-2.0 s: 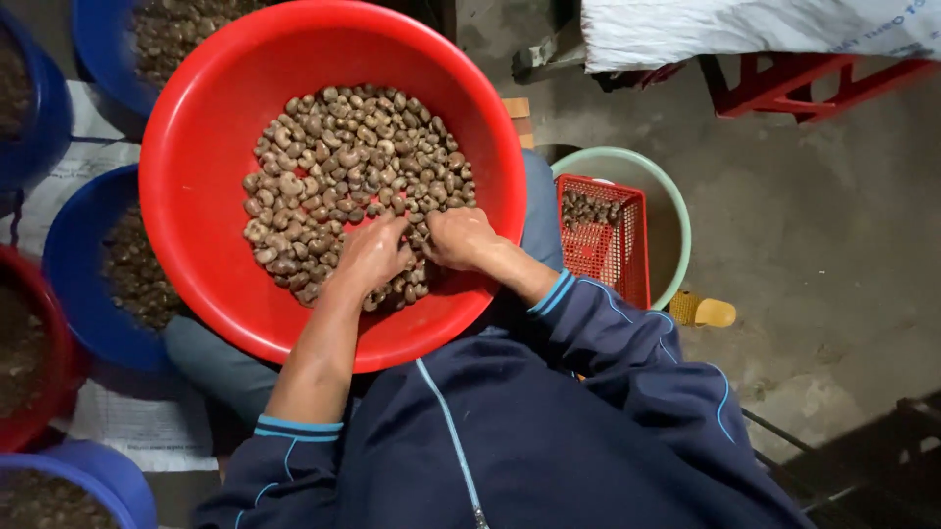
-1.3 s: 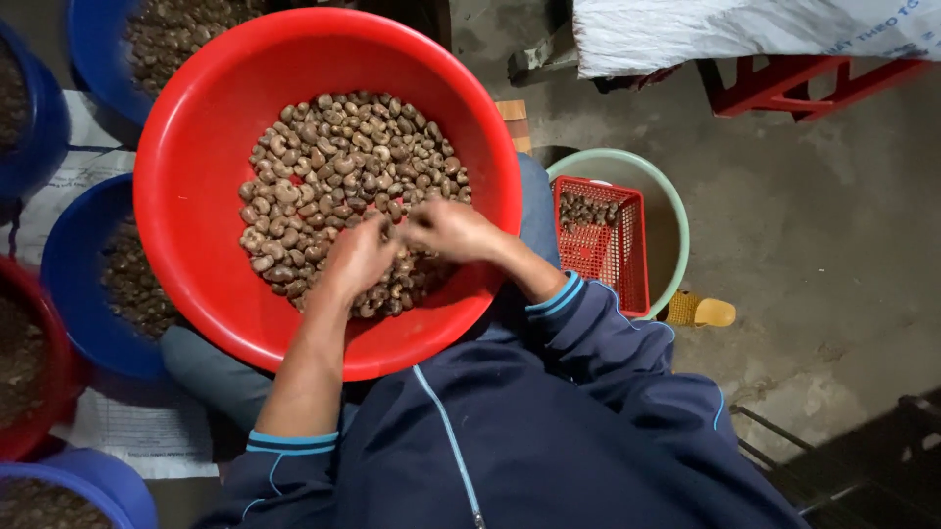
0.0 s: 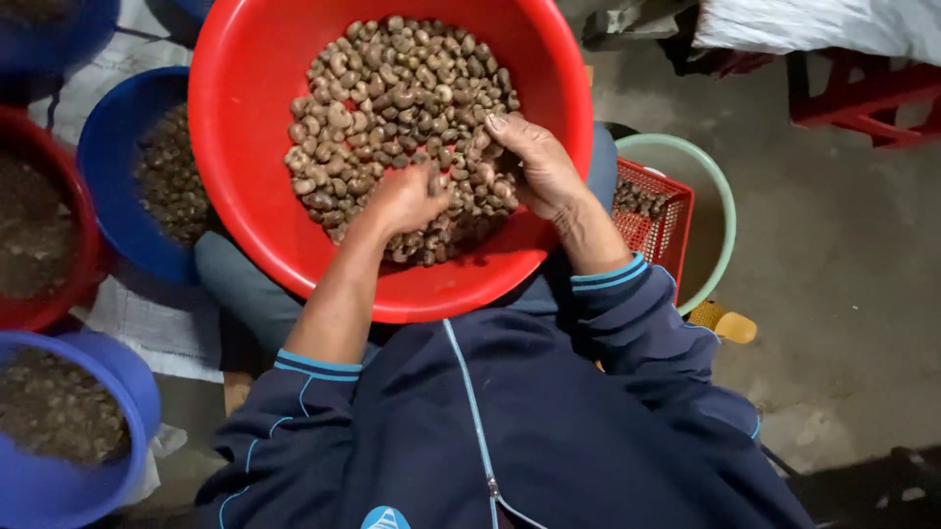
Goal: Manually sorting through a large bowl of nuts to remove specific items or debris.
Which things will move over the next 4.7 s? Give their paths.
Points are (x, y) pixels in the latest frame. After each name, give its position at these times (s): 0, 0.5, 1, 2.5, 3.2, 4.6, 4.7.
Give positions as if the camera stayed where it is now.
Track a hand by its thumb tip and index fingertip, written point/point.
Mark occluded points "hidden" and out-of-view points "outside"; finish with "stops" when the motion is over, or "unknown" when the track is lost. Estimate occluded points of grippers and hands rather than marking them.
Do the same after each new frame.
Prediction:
first handful of cashew nuts: (500, 159) hidden hidden hidden (469, 163) (648, 223) (636, 229)
left hand: (445, 199)/(433, 195) (434, 167)/(432, 170) (445, 217)/(445, 186) (425, 219)/(418, 198) (425, 184)/(412, 174) (440, 182)/(437, 178) (438, 186)/(430, 188)
right hand: (498, 122)/(491, 138) (468, 199)/(471, 202) (462, 188)/(480, 183) (453, 205)/(456, 202) (467, 110)/(445, 130) (672, 188)/(662, 188) (656, 200)/(653, 220)

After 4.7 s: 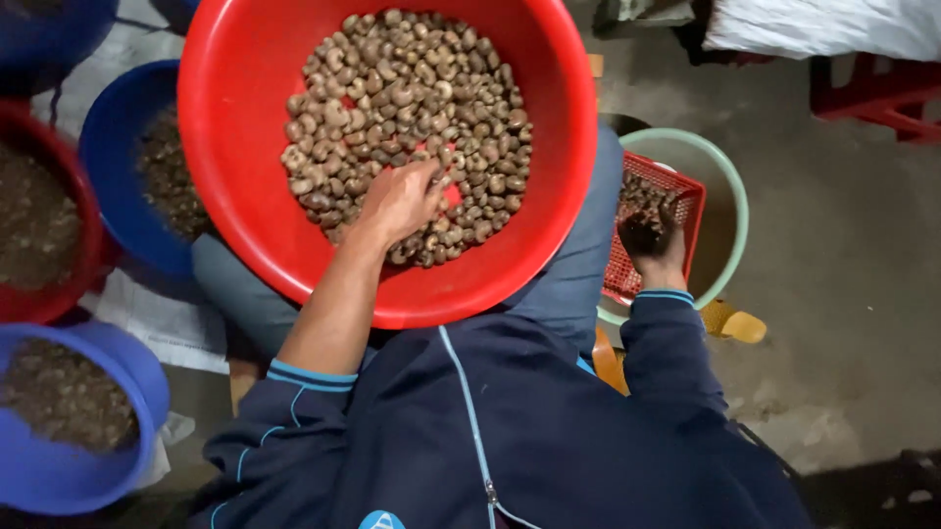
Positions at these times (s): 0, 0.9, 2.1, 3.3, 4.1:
left hand: (440, 188)/(431, 189) (451, 199)/(459, 198) (437, 171)/(433, 170) (447, 222)/(442, 203) (399, 126)/(408, 145)
right hand: (663, 202)/(659, 223) (495, 186)/(493, 176) (475, 162)/(476, 151) (468, 187)/(462, 169) (463, 213)/(466, 193)

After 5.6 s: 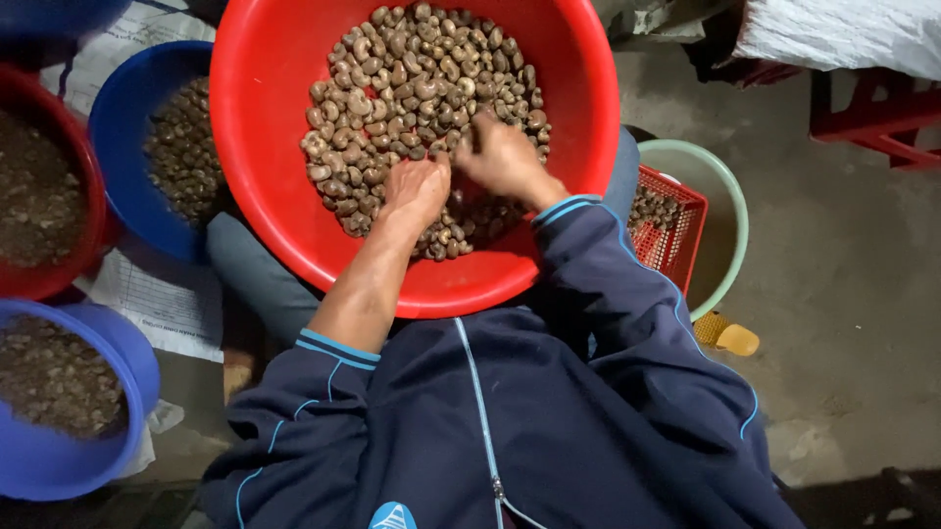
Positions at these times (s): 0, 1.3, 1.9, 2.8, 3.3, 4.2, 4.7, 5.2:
second handful of cashew nuts: hidden (421, 153) (493, 125) (401, 134) hidden hidden (408, 143) (434, 148)
left hand: (439, 187)/(436, 172) (426, 127)/(425, 122) (453, 169)/(446, 156) (400, 87)/(397, 104) (400, 93)/(399, 113) (442, 150)/(421, 140) (415, 100)/(408, 114) (411, 104)/(404, 115)
right hand: (461, 148)/(477, 140) (457, 166)/(466, 164) (501, 78)/(478, 101) (465, 155)/(463, 146) (461, 122)/(470, 127) (461, 143)/(457, 138) (455, 152)/(458, 150) (438, 129)/(438, 135)

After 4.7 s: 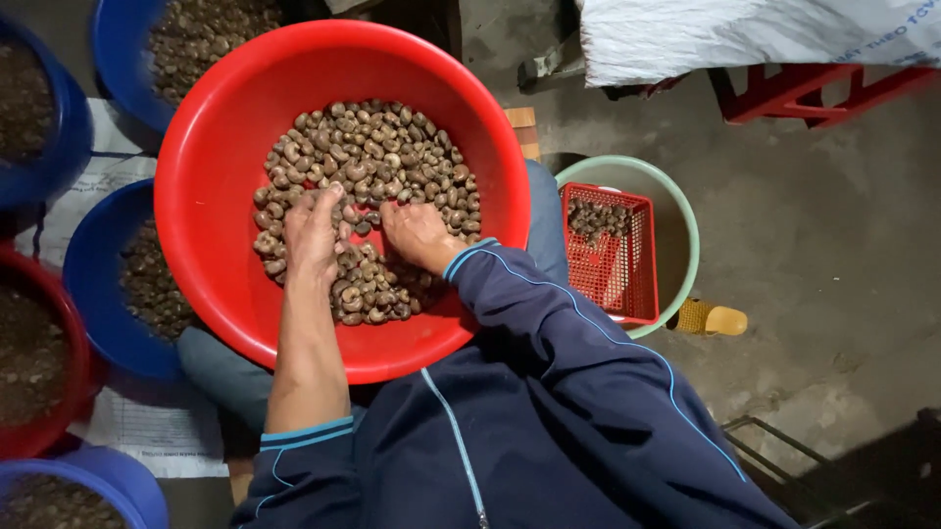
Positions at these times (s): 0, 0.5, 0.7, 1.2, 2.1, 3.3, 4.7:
second handful of cashew nuts: (340, 223) (366, 221) (367, 228) (373, 214) (500, 163) hidden hidden
left hand: (335, 186)/(335, 198) (334, 189)/(331, 200) (344, 189)/(338, 191) (379, 209)/(375, 194) (389, 226)/(385, 220) (397, 270)/(391, 260) (367, 235)/(370, 231)
right hand: (393, 217)/(395, 215) (365, 204)/(368, 208) (357, 185)/(353, 209) (376, 165)/(367, 196) (514, 116)/(484, 125) (412, 194)/(405, 177) (399, 160)/(387, 141)

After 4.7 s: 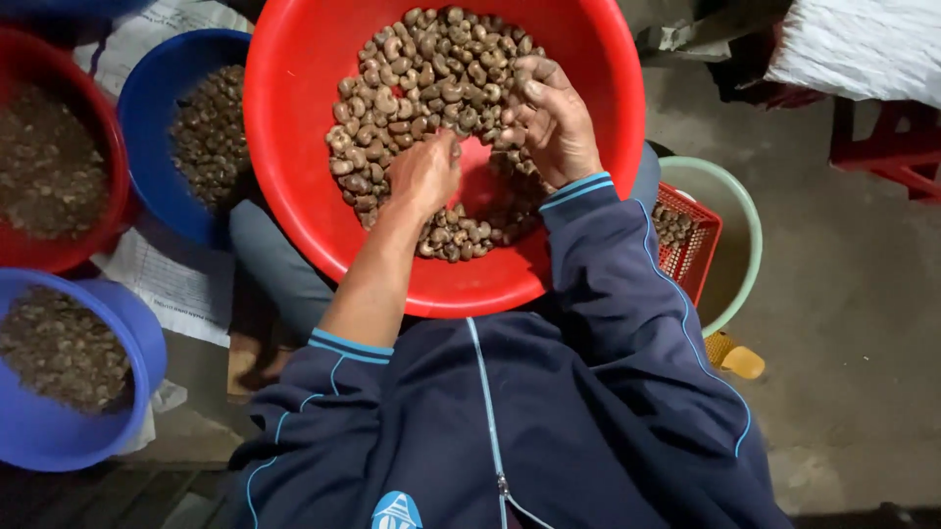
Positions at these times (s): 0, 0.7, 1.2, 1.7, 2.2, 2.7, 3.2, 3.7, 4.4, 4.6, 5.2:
third handful of cashew nuts: hidden (429, 139) (425, 140) (421, 140) (418, 140) (429, 149) hidden hidden (397, 123) (397, 120) (406, 125)
left hand: (447, 160)/(451, 156) (429, 101)/(443, 104) (450, 152)/(437, 140) (457, 161)/(425, 138) (413, 95)/(410, 107) (444, 116)/(437, 115) (442, 131)/(439, 139) (429, 159)/(415, 140) (386, 88)/(391, 98) (388, 82)/(397, 81) (397, 85)/(391, 95)
right hand: (531, 86)/(523, 61) (499, 165)/(503, 153) (488, 149)/(483, 133) (471, 153)/(482, 151) (474, 116)/(475, 148) (484, 177)/(487, 164) (471, 160)/(477, 163) (463, 132)/(467, 140) (460, 139)/(470, 124) (454, 147)/(463, 128) (434, 155)/(448, 149)

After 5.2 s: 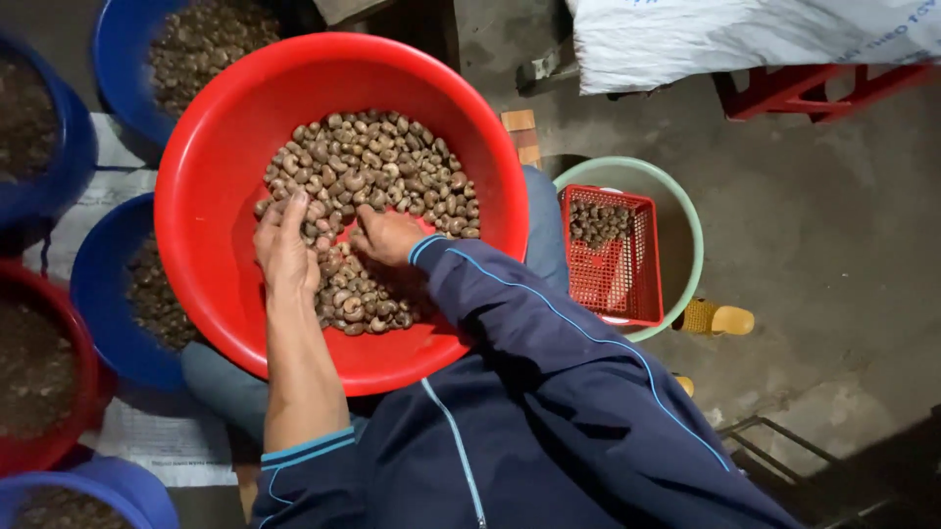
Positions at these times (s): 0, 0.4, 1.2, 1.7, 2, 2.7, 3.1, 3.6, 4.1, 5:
third handful of cashew nuts: (316, 225) (356, 222) (528, 179) (606, 274) hidden hidden hidden hidden hidden hidden
left hand: (295, 195)/(295, 204) (359, 205)/(353, 204) (408, 254)/(402, 236) (426, 274)/(426, 255) (425, 274)/(425, 255) (304, 200)/(317, 199) (354, 227)/(346, 218) (360, 208)/(349, 216) (336, 210)/(334, 203) (365, 215)/(367, 226)
right hand: (357, 239)/(369, 229) (349, 178)/(337, 200) (542, 146)/(513, 143) (616, 248)/(612, 258) (598, 199)/(621, 182) (396, 192)/(385, 183) (388, 204)/(393, 193) (378, 229)/(383, 212) (378, 242)/(379, 209) (394, 212)/(387, 195)

